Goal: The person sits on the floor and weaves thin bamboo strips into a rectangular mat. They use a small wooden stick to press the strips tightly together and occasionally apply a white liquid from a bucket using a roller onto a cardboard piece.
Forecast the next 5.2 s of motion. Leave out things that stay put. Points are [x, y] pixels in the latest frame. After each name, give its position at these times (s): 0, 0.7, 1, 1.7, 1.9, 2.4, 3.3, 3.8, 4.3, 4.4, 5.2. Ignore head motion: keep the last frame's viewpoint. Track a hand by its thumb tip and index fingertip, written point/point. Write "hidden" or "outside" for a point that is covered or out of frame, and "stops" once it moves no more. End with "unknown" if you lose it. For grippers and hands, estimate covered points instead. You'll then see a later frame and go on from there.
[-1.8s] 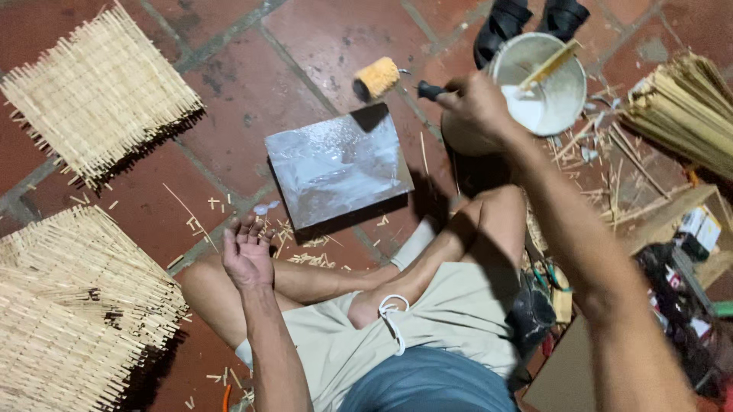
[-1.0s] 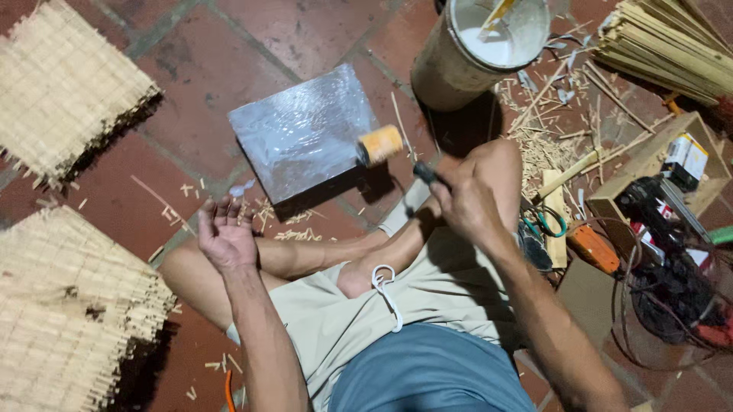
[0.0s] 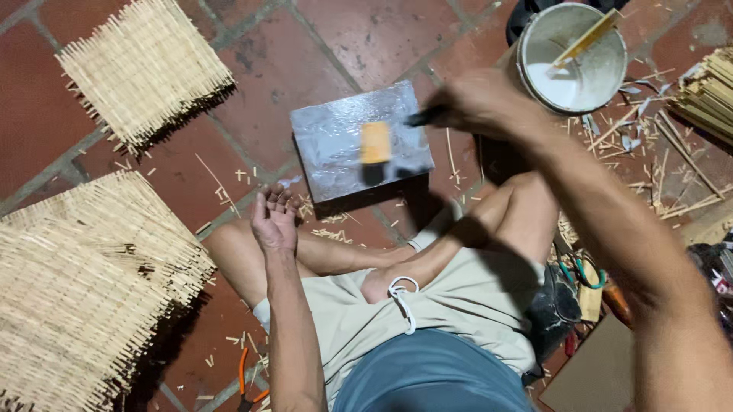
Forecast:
orange paint roller with black handle: [395, 133] [439, 96] [313, 109] [357, 82] [314, 87] [425, 102] [519, 118] hidden hidden hidden hidden
woven bamboo mat with protruding ribs: [71, 318] [71, 318] [71, 318] [71, 318] [71, 318] [71, 318] [71, 318] [71, 318] [23, 321] [25, 320] outside
left hand: [256, 191]/[266, 182] [264, 190]/[273, 182] [260, 193]/[269, 184] [263, 189]/[272, 181] [261, 191]/[269, 183] [264, 190]/[273, 184] [234, 206]/[242, 216] [62, 357]/[66, 357] [43, 374]/[22, 379] [26, 376]/[7, 376] [20, 374]/[11, 368]
right hand: [434, 121]/[429, 111] [477, 82]/[472, 69] [345, 90]/[336, 77] [398, 65]/[392, 53] [349, 67]/[338, 55] [485, 87]/[468, 73] [575, 156]/[576, 131] unknown

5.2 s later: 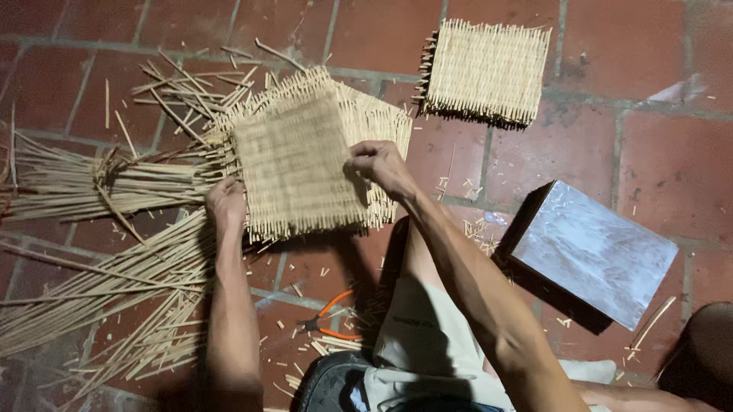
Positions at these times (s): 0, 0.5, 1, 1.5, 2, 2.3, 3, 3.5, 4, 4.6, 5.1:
woven bamboo mat with protruding ribs: [295, 164] [399, 245] [545, 302] [541, 288] [562, 278] [568, 278] [563, 272] [564, 271] [567, 273] stops
left hand: [237, 181]/[235, 172] [252, 212]/[272, 198] [427, 247]/[446, 243] [451, 243]/[454, 238] [474, 228]/[473, 224] [472, 227]/[471, 223] [471, 226]/[469, 223] [483, 230]/[478, 224] [486, 229]/[481, 224] [476, 227]/[474, 221] [463, 220]/[459, 216]
right hand: [348, 162]/[344, 160] [514, 251]/[503, 239] [599, 334]/[601, 320] [582, 327]/[579, 320] [600, 319]/[599, 314] [601, 319]/[599, 314] [600, 316]/[602, 316] [609, 316]/[610, 318] [611, 317]/[615, 319] [614, 335]/[621, 318] [604, 347]/[616, 313]

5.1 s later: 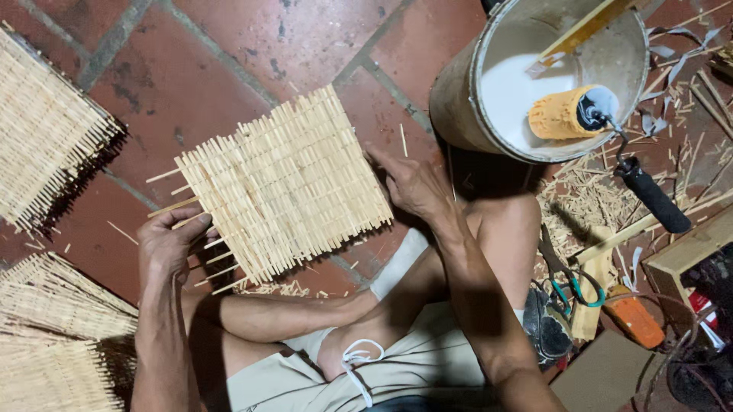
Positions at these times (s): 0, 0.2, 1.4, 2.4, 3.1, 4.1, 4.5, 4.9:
woven bamboo mat with protruding ribs: [284, 184] [282, 187] [279, 188] [284, 187] [286, 183] [300, 160] [297, 158] [291, 164]
left hand: [204, 215]/[200, 212] [200, 218]/[197, 215] [194, 222]/[191, 217] [202, 217]/[199, 213] [205, 215]/[202, 211] [236, 182]/[219, 177] [240, 169]/[175, 136] [267, 173]/[272, 166]
right hand: [393, 174]/[368, 143] [385, 180]/[365, 148] [385, 182]/[358, 157] [391, 183]/[368, 153] [388, 174]/[371, 149] [383, 130]/[385, 107] [391, 115]/[392, 91] [382, 127]/[379, 112]

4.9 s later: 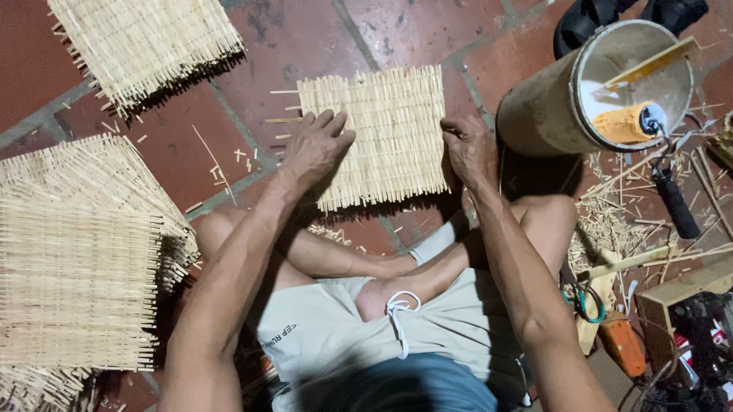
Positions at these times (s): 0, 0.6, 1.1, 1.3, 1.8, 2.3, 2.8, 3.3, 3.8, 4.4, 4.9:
small flat wooden stick: [462, 155] [462, 155] [462, 155] [462, 155] [462, 155] [476, 101] [453, 80] [439, 81] [429, 84] [374, 83] [376, 84]
left hand: [340, 143]/[346, 139] [393, 150]/[373, 117] [398, 181]/[399, 146] [397, 179]/[394, 148] [408, 171]/[404, 138] [421, 177]/[422, 141] [427, 180]/[427, 141] [428, 177]/[422, 144] [431, 176]/[419, 148] [408, 166]/[395, 168] [407, 165]/[392, 173]
right hand: [446, 135]/[447, 122] [432, 138]/[431, 128] [407, 149]/[404, 139] [433, 182]/[436, 178] [469, 171]/[474, 172] [473, 105]/[465, 99] [441, 78]/[438, 84] [426, 77]/[425, 82] [417, 81]/[415, 85] [366, 80]/[364, 84] [366, 78]/[364, 85]

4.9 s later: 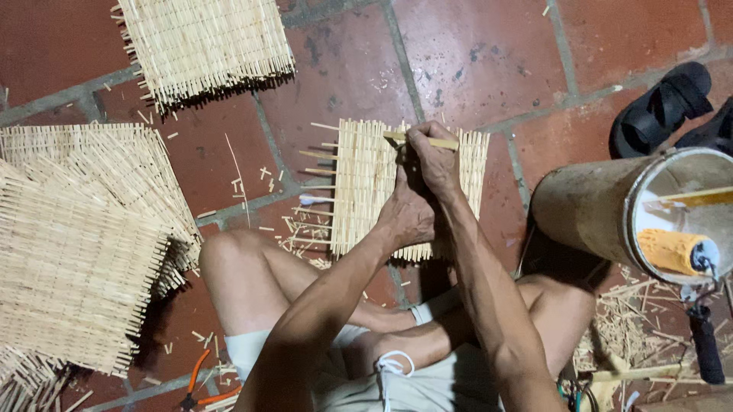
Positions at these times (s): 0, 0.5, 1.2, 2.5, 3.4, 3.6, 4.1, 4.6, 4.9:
small flat wooden stick: [423, 141] [407, 132] [399, 131] [394, 237] [453, 241] [423, 244] [423, 244] [481, 251] [458, 256]
left hand: [432, 220]/[415, 224] [404, 233]/[396, 194] [404, 234]/[400, 194] [402, 208]/[421, 187] [400, 220]/[417, 194] [398, 224]/[414, 195] [395, 227]/[412, 198] [413, 219]/[417, 191] [443, 229]/[457, 193]
right hand: [414, 130]/[410, 135] [400, 123]/[399, 126] [393, 123]/[391, 130] [378, 236]/[376, 239] [426, 233]/[426, 239] [406, 240]/[405, 244] [402, 239]/[401, 243] [454, 241]/[452, 246] [431, 252]/[432, 255]

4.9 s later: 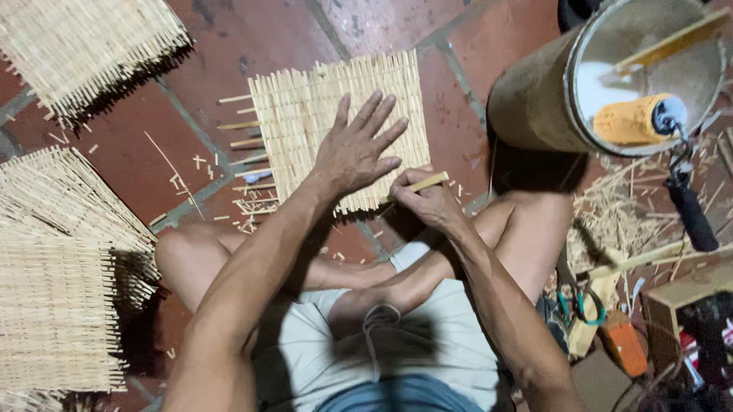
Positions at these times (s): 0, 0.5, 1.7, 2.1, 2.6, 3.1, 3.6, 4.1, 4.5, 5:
small flat wooden stick: [420, 184] [419, 192] [398, 194] [398, 193] [450, 187] [441, 190] [443, 185] [471, 191] [462, 192] [462, 194]
left hand: [400, 161]/[405, 118] [397, 169]/[403, 128] [395, 161]/[405, 124] [400, 162]/[409, 127] [398, 171]/[405, 131] [398, 174]/[404, 135] [399, 174]/[406, 135] [400, 172]/[408, 136] [406, 166]/[407, 147] [407, 163]/[419, 140]
right hand: [396, 189]/[399, 191] [394, 192]/[396, 193] [376, 200]/[381, 199] [378, 193]/[380, 193] [427, 184]/[427, 188] [418, 186]/[418, 191] [419, 184]/[418, 188] [449, 184]/[447, 188] [440, 190]/[438, 193] [440, 190]/[439, 195]

